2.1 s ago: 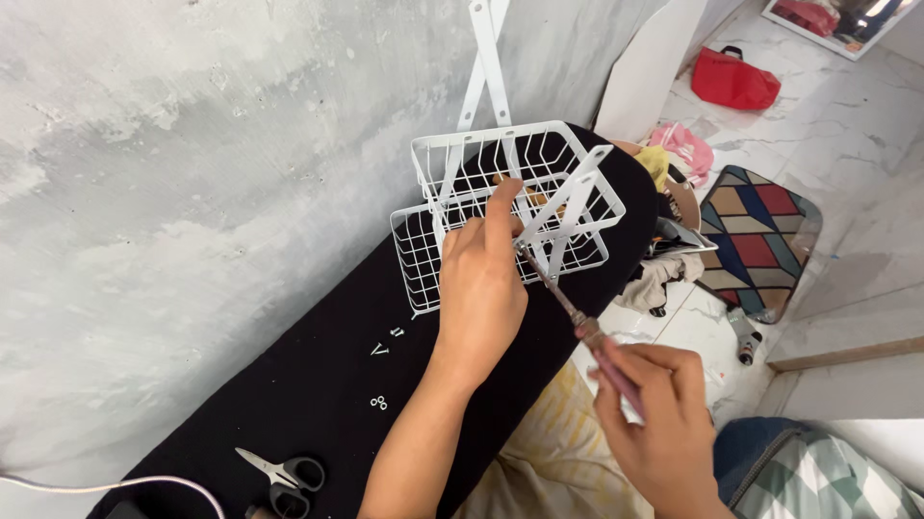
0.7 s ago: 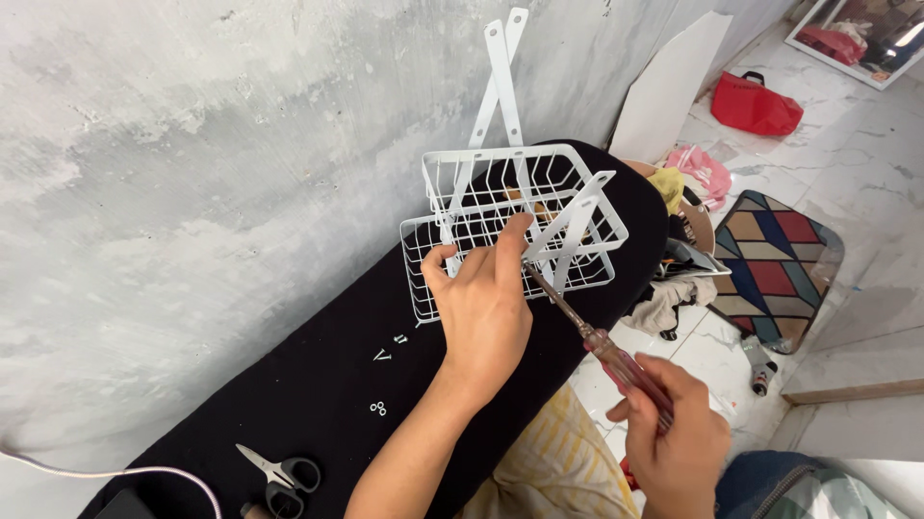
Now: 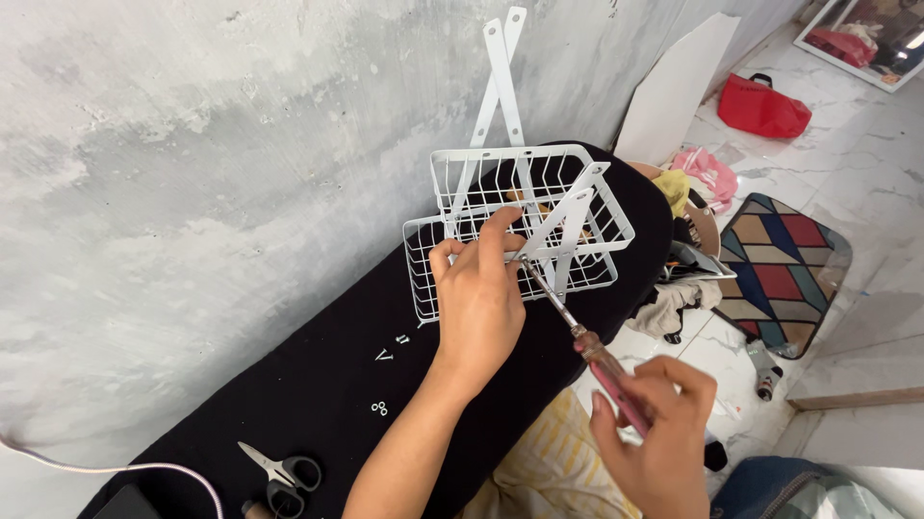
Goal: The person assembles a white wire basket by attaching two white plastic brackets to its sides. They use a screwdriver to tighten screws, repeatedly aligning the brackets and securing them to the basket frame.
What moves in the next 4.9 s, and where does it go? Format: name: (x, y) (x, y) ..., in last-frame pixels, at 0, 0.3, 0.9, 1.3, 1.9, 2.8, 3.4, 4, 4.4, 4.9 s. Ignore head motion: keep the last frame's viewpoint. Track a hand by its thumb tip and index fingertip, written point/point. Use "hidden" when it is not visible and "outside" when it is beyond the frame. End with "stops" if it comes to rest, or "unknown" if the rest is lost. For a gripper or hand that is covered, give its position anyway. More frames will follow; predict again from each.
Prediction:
red-handled screwdriver: (586, 343) (591, 343) (586, 344) (584, 343) (586, 339) (578, 345) (574, 350) (575, 341) (580, 346) (572, 331)
right hand: (596, 392)/(631, 368) (618, 390)/(635, 368) (615, 388)/(626, 364) (601, 392)/(629, 372) (610, 383)/(627, 360) (585, 384)/(606, 363) (605, 375)/(592, 350) (597, 380)/(590, 346) (624, 368)/(603, 334) (585, 383)/(575, 338)

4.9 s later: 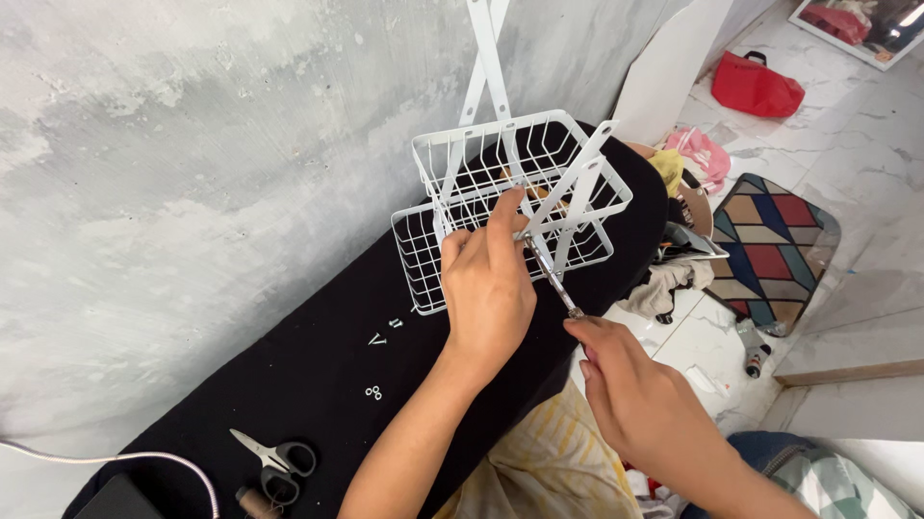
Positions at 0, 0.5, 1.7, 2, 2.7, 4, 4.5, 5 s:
red-handled screwdriver: (576, 316) (583, 327) (539, 342) stops
left hand: (506, 241)/(513, 187) (514, 241)/(519, 185) (555, 230)/(540, 219) (551, 228)/(536, 221) (544, 243)/(538, 232) (538, 243)/(525, 221) (541, 238)/(527, 231) (546, 238)/(527, 237)
right hand: (589, 369)/(580, 323) (618, 345)/(579, 319) (576, 309)/(590, 286) (565, 239)/(595, 223) (562, 251)/(575, 249) (564, 239)/(583, 214) (578, 237)/(573, 207) (583, 226)/(576, 217)

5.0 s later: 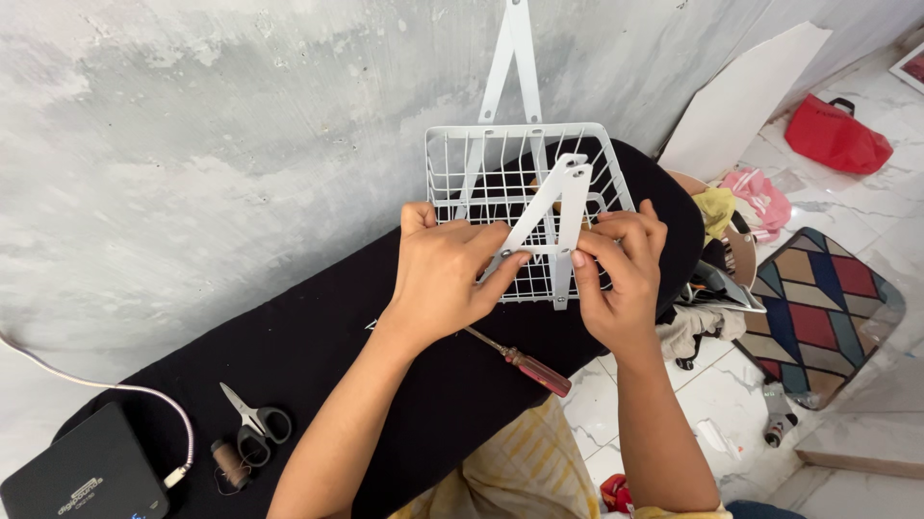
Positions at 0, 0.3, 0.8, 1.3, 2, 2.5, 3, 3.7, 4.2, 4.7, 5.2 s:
small silver screw: hidden hidden hidden hidden hidden (356, 327) (426, 327) (563, 329) (561, 284) (581, 264) (571, 263)
left hand: (525, 253)/(506, 249) (533, 254)/(508, 239) (520, 250)/(506, 242) (474, 256)/(459, 202) (279, 271)/(253, 231) (325, 275)/(296, 228) (482, 283)/(475, 239) (538, 275)/(548, 235) (555, 250)/(553, 227) (564, 251)/(540, 244) (554, 249)/(551, 239)
right hand: (571, 248)/(566, 237) (572, 250)/(568, 239) (571, 245)/(568, 237) (573, 244)/(574, 226) (389, 328)/(380, 321) (406, 334)/(402, 332) (420, 395)/(405, 379) (568, 316)/(569, 307) (554, 277)/(562, 268) (578, 264)/(588, 253) (575, 259)/(578, 249)

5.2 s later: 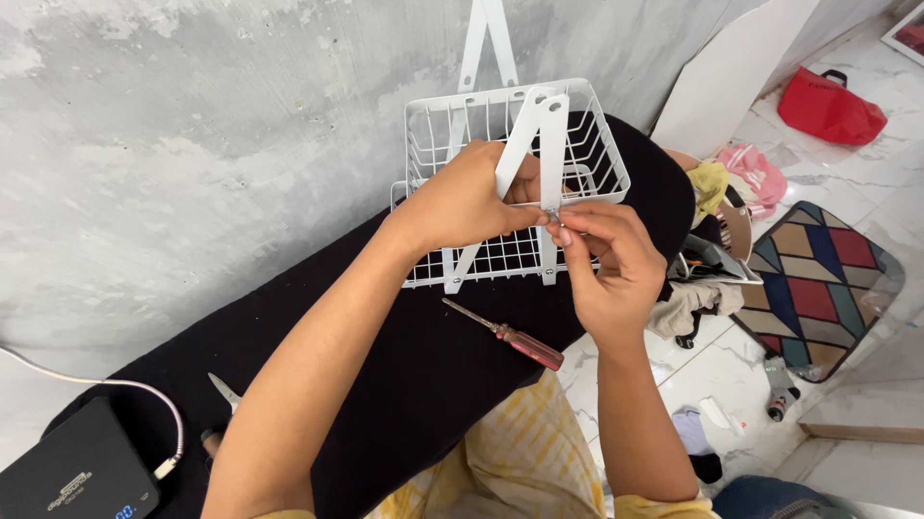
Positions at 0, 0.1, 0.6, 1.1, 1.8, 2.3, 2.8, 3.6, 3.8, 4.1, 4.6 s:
small silver screw: (554, 218) (555, 218) (552, 212) (551, 210) (552, 208) (546, 209) (544, 201) (543, 209) stops
left hand: (542, 220)/(539, 210) (543, 218)/(547, 206) (548, 222)/(543, 205) (522, 234)/(544, 161) (512, 227)/(500, 181) (536, 211)/(506, 204) (539, 209)/(503, 203) (536, 213)/(508, 195) (538, 220)/(510, 214) (538, 222)/(510, 218) (534, 222)/(502, 189)
right hand: (563, 228)/(565, 217) (563, 224)/(564, 212) (558, 219)/(571, 190) (554, 213)/(562, 199) (553, 209)/(560, 198) (563, 209)/(563, 201) (407, 351)/(406, 340) (484, 362)/(480, 352) (617, 203)/(615, 193) (552, 215)/(547, 204) (594, 196)/(587, 196)

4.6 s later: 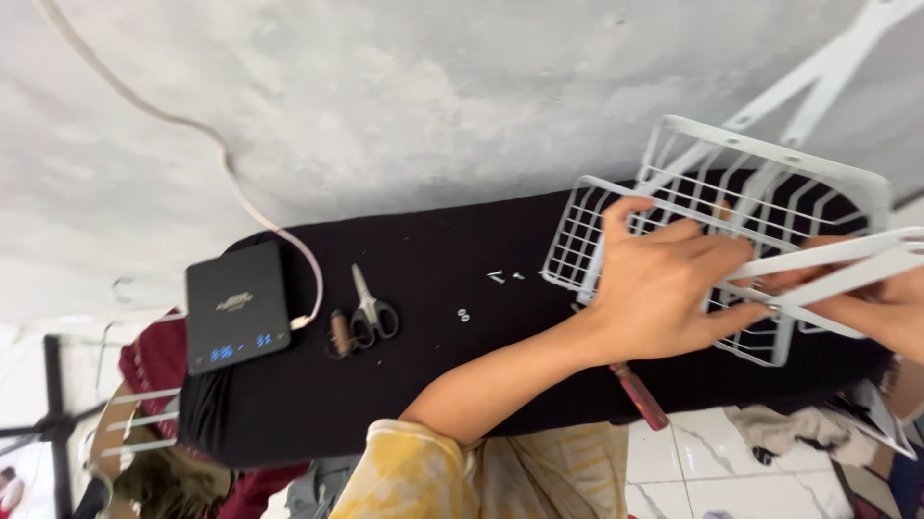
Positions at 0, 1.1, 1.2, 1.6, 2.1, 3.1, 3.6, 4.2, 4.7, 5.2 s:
white wire basket rack with brackets: (729, 245) (750, 249) (758, 253) (755, 249) stops
small silver screw: (774, 307) (784, 315) (791, 322) (786, 317) stops
left hand: (758, 311)/(741, 262) (769, 318)/(732, 293) (774, 320)/(741, 295) (768, 315)/(734, 291) (766, 318)/(737, 296) (765, 313)/(732, 290) stops
right hand: (800, 296)/(789, 290) (779, 307)/(759, 294) (778, 310)/(766, 303) (785, 313)/(765, 304) (770, 311)/(750, 298) (770, 303)/(766, 297) (766, 306)/(759, 303) (770, 313)/(774, 310) (780, 316)/(761, 302) (784, 312)/(775, 301)

